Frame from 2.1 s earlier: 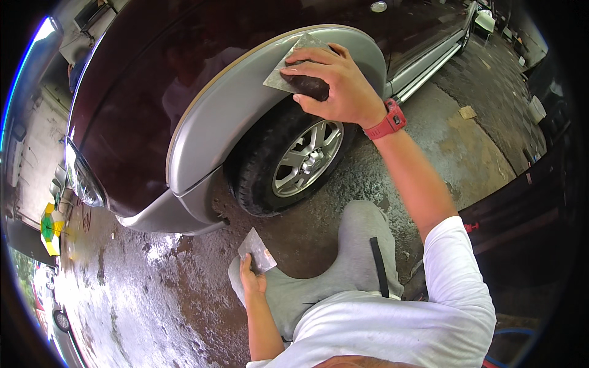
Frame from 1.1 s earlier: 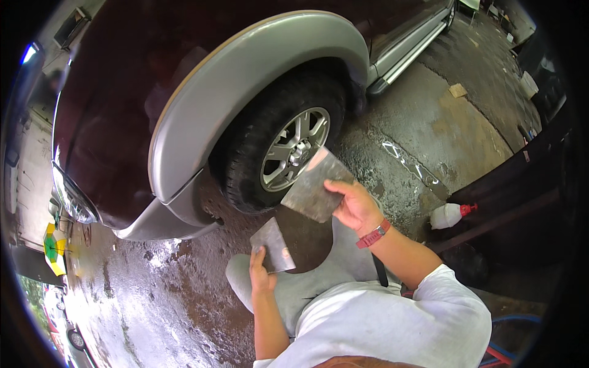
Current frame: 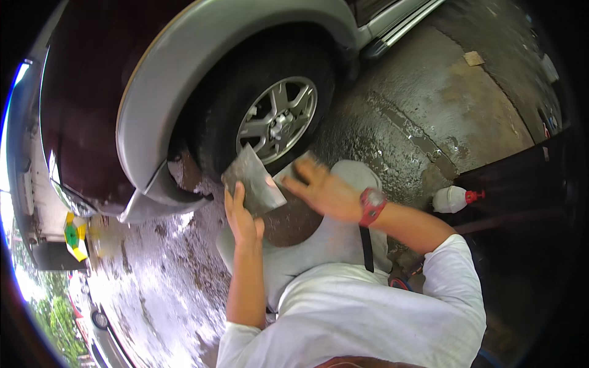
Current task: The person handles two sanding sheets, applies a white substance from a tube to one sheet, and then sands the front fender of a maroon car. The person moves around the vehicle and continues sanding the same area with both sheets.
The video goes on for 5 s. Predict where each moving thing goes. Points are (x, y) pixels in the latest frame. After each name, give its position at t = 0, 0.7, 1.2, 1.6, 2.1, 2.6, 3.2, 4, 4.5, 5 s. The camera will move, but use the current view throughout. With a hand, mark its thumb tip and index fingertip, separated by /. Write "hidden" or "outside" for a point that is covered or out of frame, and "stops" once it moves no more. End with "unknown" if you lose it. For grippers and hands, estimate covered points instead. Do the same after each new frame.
metal putty spreader with pink putty blob: (253, 181) (244, 154) (298, 95) (300, 51) (288, 55) (250, 77) (310, 28) (321, 23) (301, 39) (286, 108)
dark metal putty spreader with pink edge: (294, 174) (328, 142) (374, 94) (399, 102) (374, 85) (370, 85) (381, 87) (381, 88) (382, 95) (346, 112)
left hand: (238, 182)/(236, 170) (230, 154)/(221, 145) (287, 88)/(283, 74) (298, 55)/(282, 41) (286, 63)/(278, 53) (248, 86)/(237, 79) (308, 31)/(295, 23) (319, 29)/(308, 14) (299, 32)/(285, 24) (274, 101)/(270, 94)
right hand: (305, 195)/(284, 180) (348, 164)/(320, 153) (403, 84)/(381, 75) (432, 96)/(407, 83) (411, 75)/(379, 65) (414, 76)/(374, 65) (427, 84)/(388, 68) (424, 86)/(387, 70) (422, 92)/(388, 77) (341, 141)/(337, 110)

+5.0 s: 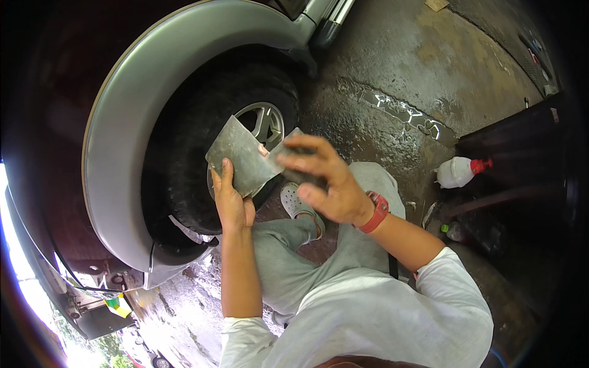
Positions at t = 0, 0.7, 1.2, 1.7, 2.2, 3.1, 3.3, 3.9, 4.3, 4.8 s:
metal putty spreader with pink putty blob: (242, 156) (244, 144) (239, 135) (213, 150) (215, 158) (199, 161) (200, 161) (202, 162) stops
dark metal putty spreader with pink edge: (296, 158) (312, 153) (320, 121) (299, 112) (231, 79) (227, 83) (257, 69) (253, 65) (292, 34) (287, 43)
left hand: (224, 158)/(221, 146) (231, 144)/(229, 133) (223, 135)/(220, 124) (197, 153)/(195, 140) (197, 160)/(203, 148) (185, 166)/(193, 155) (185, 166)/(193, 155) unknown
right hand: (299, 194)/(285, 161) (307, 193)/(288, 176) (318, 156)/(301, 140) (300, 139)/(287, 120) (245, 81)/(268, 36) (239, 90)/(246, 37) (267, 71)/(276, 34) (264, 66)/(280, 33) (294, 42)/(292, 32) (282, 50)/(281, 36)

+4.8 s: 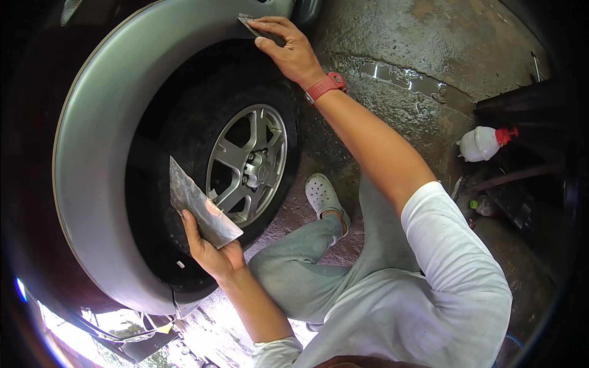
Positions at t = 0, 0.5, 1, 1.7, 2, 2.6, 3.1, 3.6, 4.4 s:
metal putty spreader with pink putty blob: (202, 203) (203, 205) (205, 199) (209, 198) (209, 198) (210, 199) (210, 197) (233, 185) (268, 161)
dark metal putty spreader with pink edge: (261, 30) (263, 28) (238, 41) (230, 43) (220, 44) (211, 52) (199, 55) (323, 146) (326, 157)
left hand: (182, 214)/(187, 199) (182, 218)/(186, 198) (186, 212)/(191, 193) (188, 211)/(193, 192) (187, 210)/(191, 192) (188, 210)/(193, 193) (189, 208)/(194, 191) (209, 194)/(205, 176) (249, 163)/(248, 145)
right hand: (257, 41)/(252, 24) (259, 39)/(254, 21) (231, 64)/(220, 40) (220, 69)/(209, 45) (207, 76)/(196, 49) (203, 90)/(188, 65) (188, 95)/(173, 68) (328, 146)/(314, 128) (335, 183)/(310, 163)

